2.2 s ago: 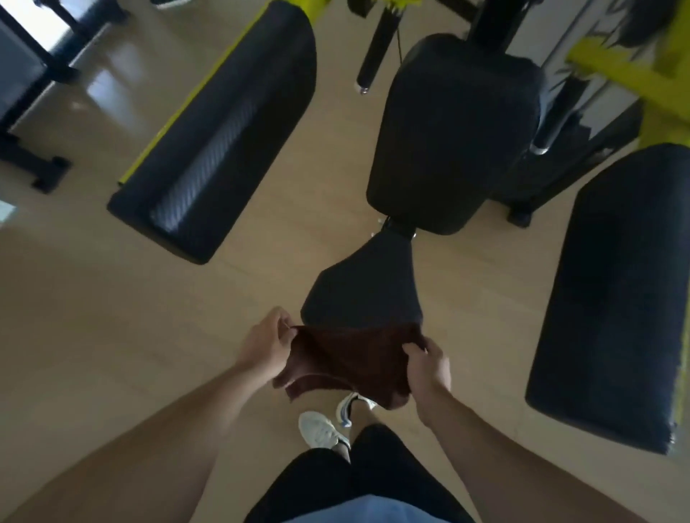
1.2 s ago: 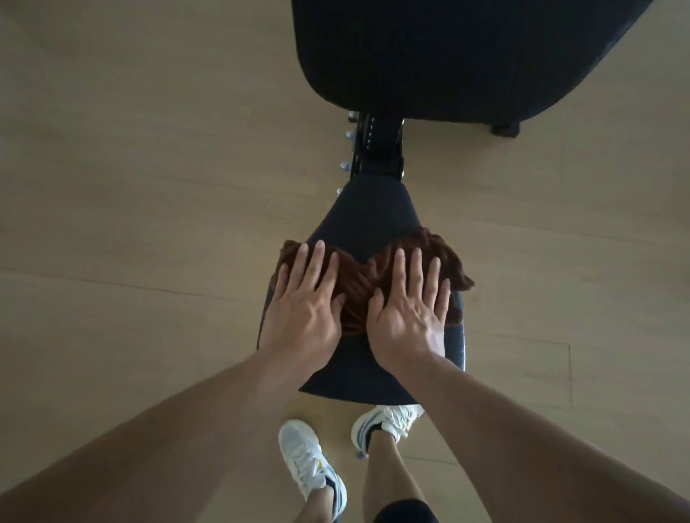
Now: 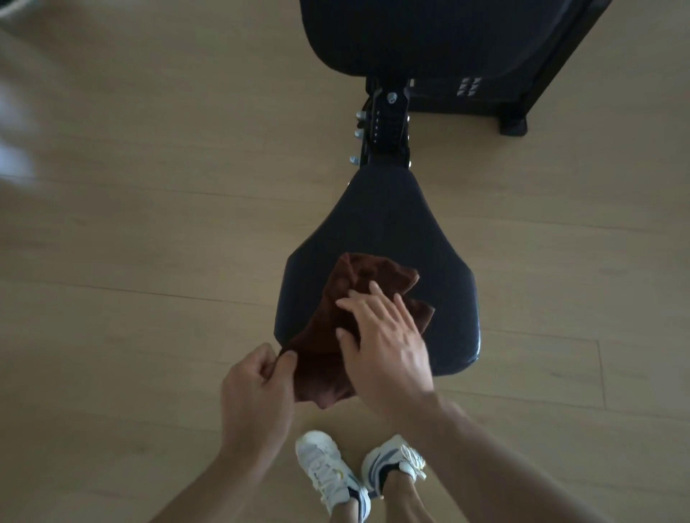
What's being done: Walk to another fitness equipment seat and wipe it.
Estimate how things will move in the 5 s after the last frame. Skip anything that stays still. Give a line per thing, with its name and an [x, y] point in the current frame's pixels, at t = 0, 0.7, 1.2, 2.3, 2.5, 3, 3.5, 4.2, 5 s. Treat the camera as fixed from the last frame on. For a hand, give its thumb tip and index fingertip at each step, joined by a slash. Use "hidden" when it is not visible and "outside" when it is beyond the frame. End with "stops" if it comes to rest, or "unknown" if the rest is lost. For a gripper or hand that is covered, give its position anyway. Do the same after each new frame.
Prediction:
dark brown towel: [336, 318] [329, 286] [317, 264] [345, 242] [350, 236] [359, 224] [404, 224] [393, 237] [406, 236]
left hand: [289, 354]/[272, 384] [265, 328]/[258, 318] [257, 315]/[274, 321] [324, 219]/[329, 203] [332, 214]/[335, 194] [358, 201]/[350, 174] [412, 242]/[413, 202] [390, 185]/[385, 152] [403, 205]/[387, 172]
right hand: [340, 327]/[337, 298] [279, 321]/[288, 289] [265, 292]/[269, 274] [355, 201]/[366, 173] [351, 186]/[363, 158] [360, 168]/[365, 148] [432, 198]/[438, 215] [418, 164]/[418, 174] [410, 173]/[415, 164]

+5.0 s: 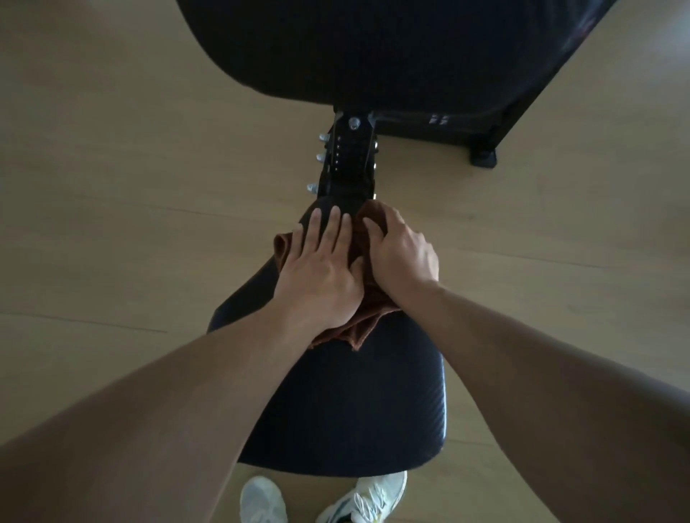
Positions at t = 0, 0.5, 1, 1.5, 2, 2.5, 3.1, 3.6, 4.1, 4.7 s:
dark brown towel: [364, 286] [352, 338] [288, 373] [327, 279] [344, 255] [399, 371] [278, 445] [215, 379] [311, 261] [401, 289]
left hand: [361, 252]/[344, 210] [351, 355]/[340, 296] [256, 333]/[232, 283] [303, 226]/[289, 173] [349, 275]/[347, 230] [398, 423]/[406, 359] outside/[153, 475] [159, 421]/[143, 393] [292, 268]/[281, 231] [377, 302]/[398, 266]
right hand: [371, 214]/[378, 201] [368, 302]/[368, 273] [259, 285]/[251, 270] [325, 194]/[323, 182] [362, 224]/[351, 205] [426, 355]/[437, 328] [248, 491]/[236, 461] [181, 340]/[176, 327] [316, 188]/[320, 187] [439, 289]/[422, 285]

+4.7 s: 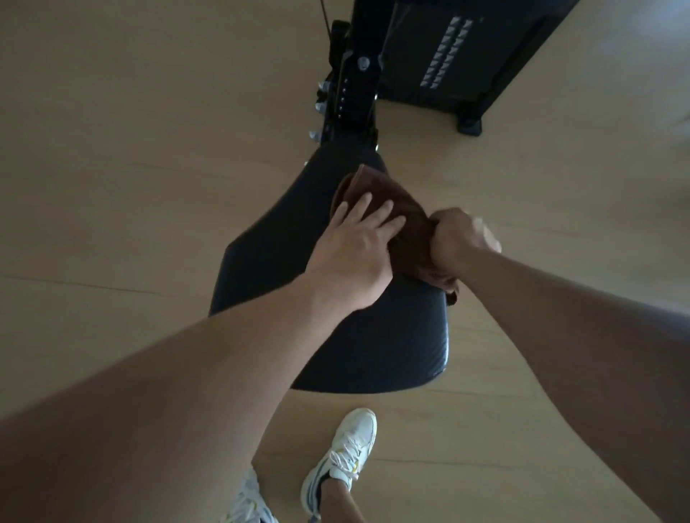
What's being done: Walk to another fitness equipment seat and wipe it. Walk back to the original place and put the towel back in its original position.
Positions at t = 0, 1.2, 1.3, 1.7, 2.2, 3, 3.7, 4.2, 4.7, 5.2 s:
dark brown towel: [405, 232] outside outside hidden hidden outside outside outside outside outside
left hand: [386, 240]/[404, 208] outside outside unknown
right hand: [439, 234]/[422, 231] outside outside unknown

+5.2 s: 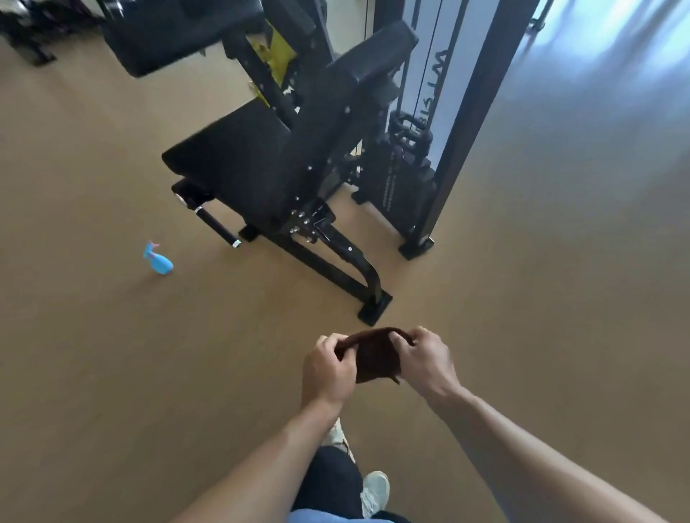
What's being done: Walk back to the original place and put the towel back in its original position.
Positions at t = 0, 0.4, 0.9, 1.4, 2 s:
dark brown towel: [374, 354] [379, 267] [386, 215] [386, 248] [347, 233]
left hand: [353, 343]/[355, 343] [382, 291]/[393, 280] [391, 231]/[385, 239] [379, 258]/[380, 267] [335, 245]/[329, 246]
right hand: [395, 332]/[397, 344] [384, 263]/[394, 265] [406, 192]/[398, 188] [398, 225]/[398, 224] [367, 226]/[365, 223]

